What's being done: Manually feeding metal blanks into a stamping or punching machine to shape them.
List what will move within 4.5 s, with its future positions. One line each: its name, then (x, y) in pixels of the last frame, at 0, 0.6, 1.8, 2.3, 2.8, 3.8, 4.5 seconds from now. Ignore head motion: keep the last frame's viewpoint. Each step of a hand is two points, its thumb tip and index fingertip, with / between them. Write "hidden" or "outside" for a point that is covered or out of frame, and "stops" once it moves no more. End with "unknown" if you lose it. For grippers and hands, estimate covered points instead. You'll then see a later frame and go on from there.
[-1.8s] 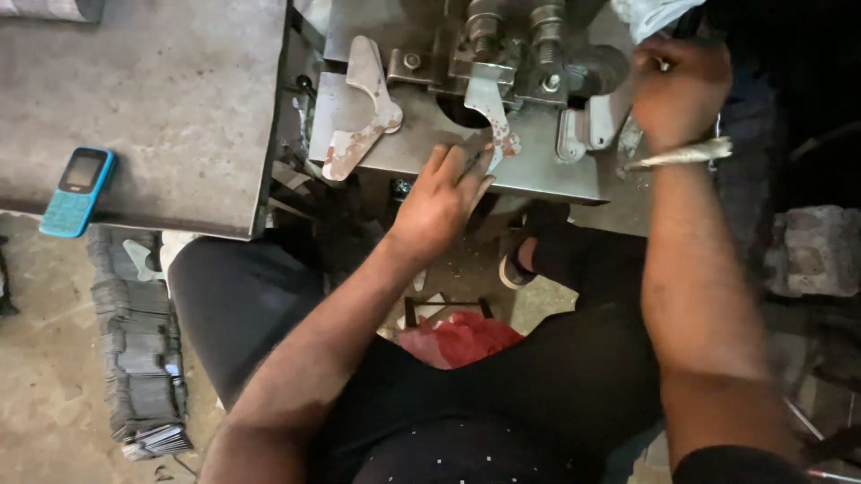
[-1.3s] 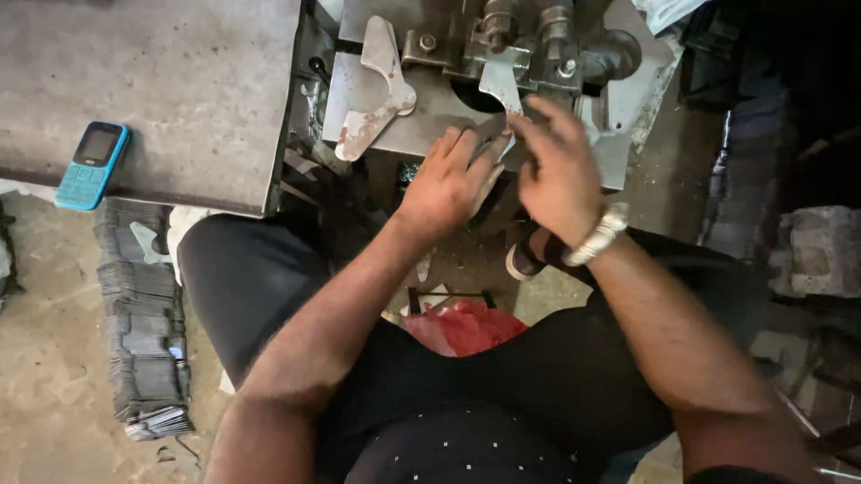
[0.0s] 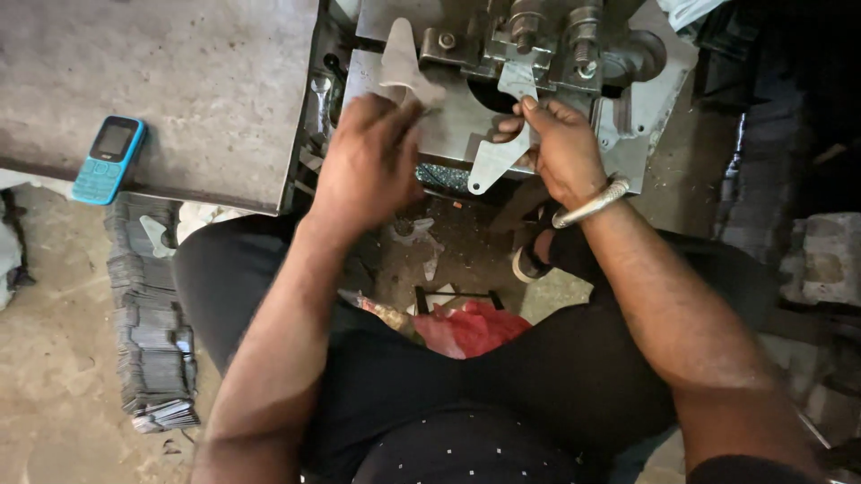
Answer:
flat curved metal blank: (517, 129) (664, 104) (628, 81) (628, 81) (628, 81) hidden hidden
flat curved metal blank: (413, 81) (524, 105) (519, 113) (519, 136) (512, 115) (623, 75) (618, 72)
flat curved metal blank: hidden (402, 90) (402, 90) (402, 90) (404, 81) (515, 105) (513, 103)
left hand: (408, 130)/(409, 96) (511, 165)/(519, 129) (505, 177)/(514, 142) (407, 130)/(393, 94) (389, 130)/(387, 105) (504, 166)/(508, 126) (501, 168)/(506, 126)
right hand: (528, 99)/(516, 110) (697, 69)/(695, 69) (575, 157)/(576, 114) (525, 130)/(512, 139) (524, 96)/(510, 109) (662, 42)/(661, 29) (517, 155)/(506, 108)

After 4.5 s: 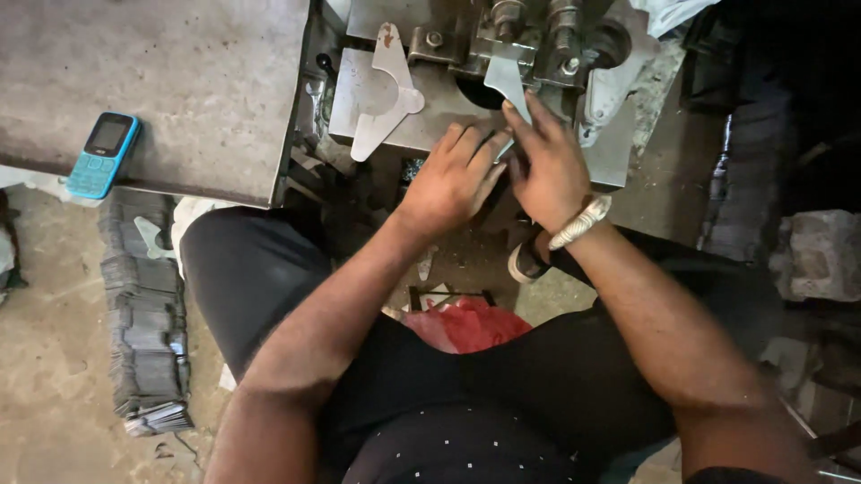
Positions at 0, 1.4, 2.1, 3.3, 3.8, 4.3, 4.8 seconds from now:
flat curved metal blank: (515, 105) (511, 127) (623, 91) (618, 90) (618, 90) hidden hidden
flat curved metal blank: (401, 94) (478, 121) (519, 119) (507, 123) (505, 123) (613, 96) hidden
stack of metal blanks: (608, 97) (608, 97) (608, 97) (608, 97) (608, 97) (608, 97) (653, 79)
left hand: (503, 169)/(508, 128) (455, 170)/(460, 133) (504, 171)/(510, 129) (400, 116)/(402, 103) (428, 135)/(431, 122) (463, 179)/(466, 168) (615, 104)/(621, 44)
right hand: (519, 157)/(509, 110) (530, 116)/(519, 123) (664, 45)/(669, 38) (518, 100)/(505, 112) (519, 102)/(505, 110) (624, 80)/(623, 77) (673, 40)/(674, 49)

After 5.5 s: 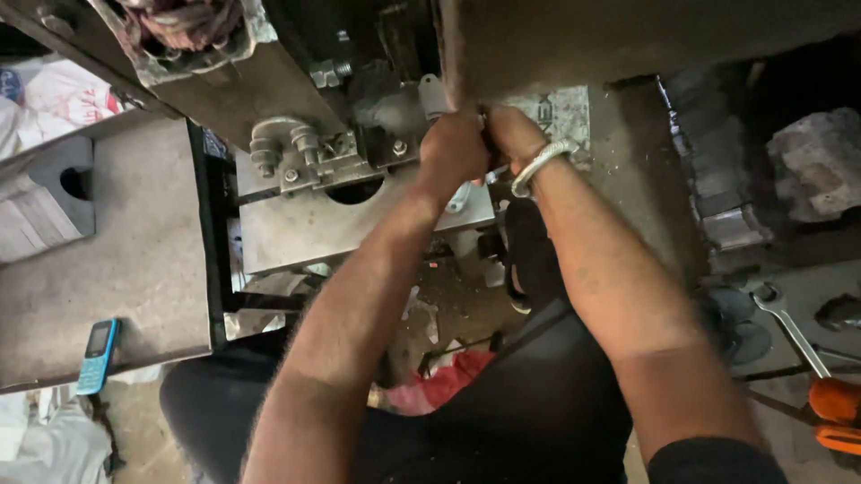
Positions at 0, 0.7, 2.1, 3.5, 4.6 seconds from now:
stack of metal blanks: (455, 148) (430, 154) (442, 151) (444, 144) (463, 169)
left hand: (478, 162)/(471, 121) (425, 141)/(430, 115) (439, 138)/(439, 120) (423, 175)/(422, 160) (397, 337)/(407, 285)
right hand: (483, 93)/(464, 118) (449, 155)/(442, 105) (440, 158)/(456, 112) (434, 145)/(485, 122) (476, 143)/(490, 137)

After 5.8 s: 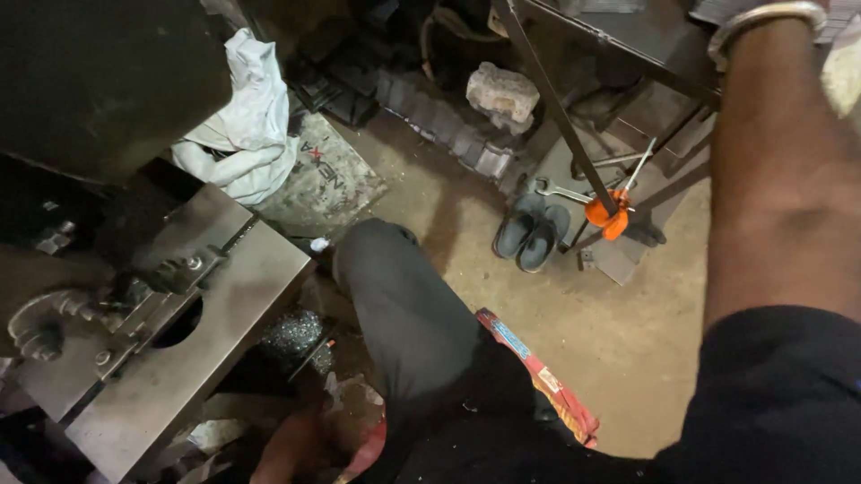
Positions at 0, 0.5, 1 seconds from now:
left hand: (342, 439)/(327, 385) (344, 428)/(332, 390) (352, 414)/(342, 376)
right hand: (838, 26)/(804, 28) outside/(841, 33) unknown

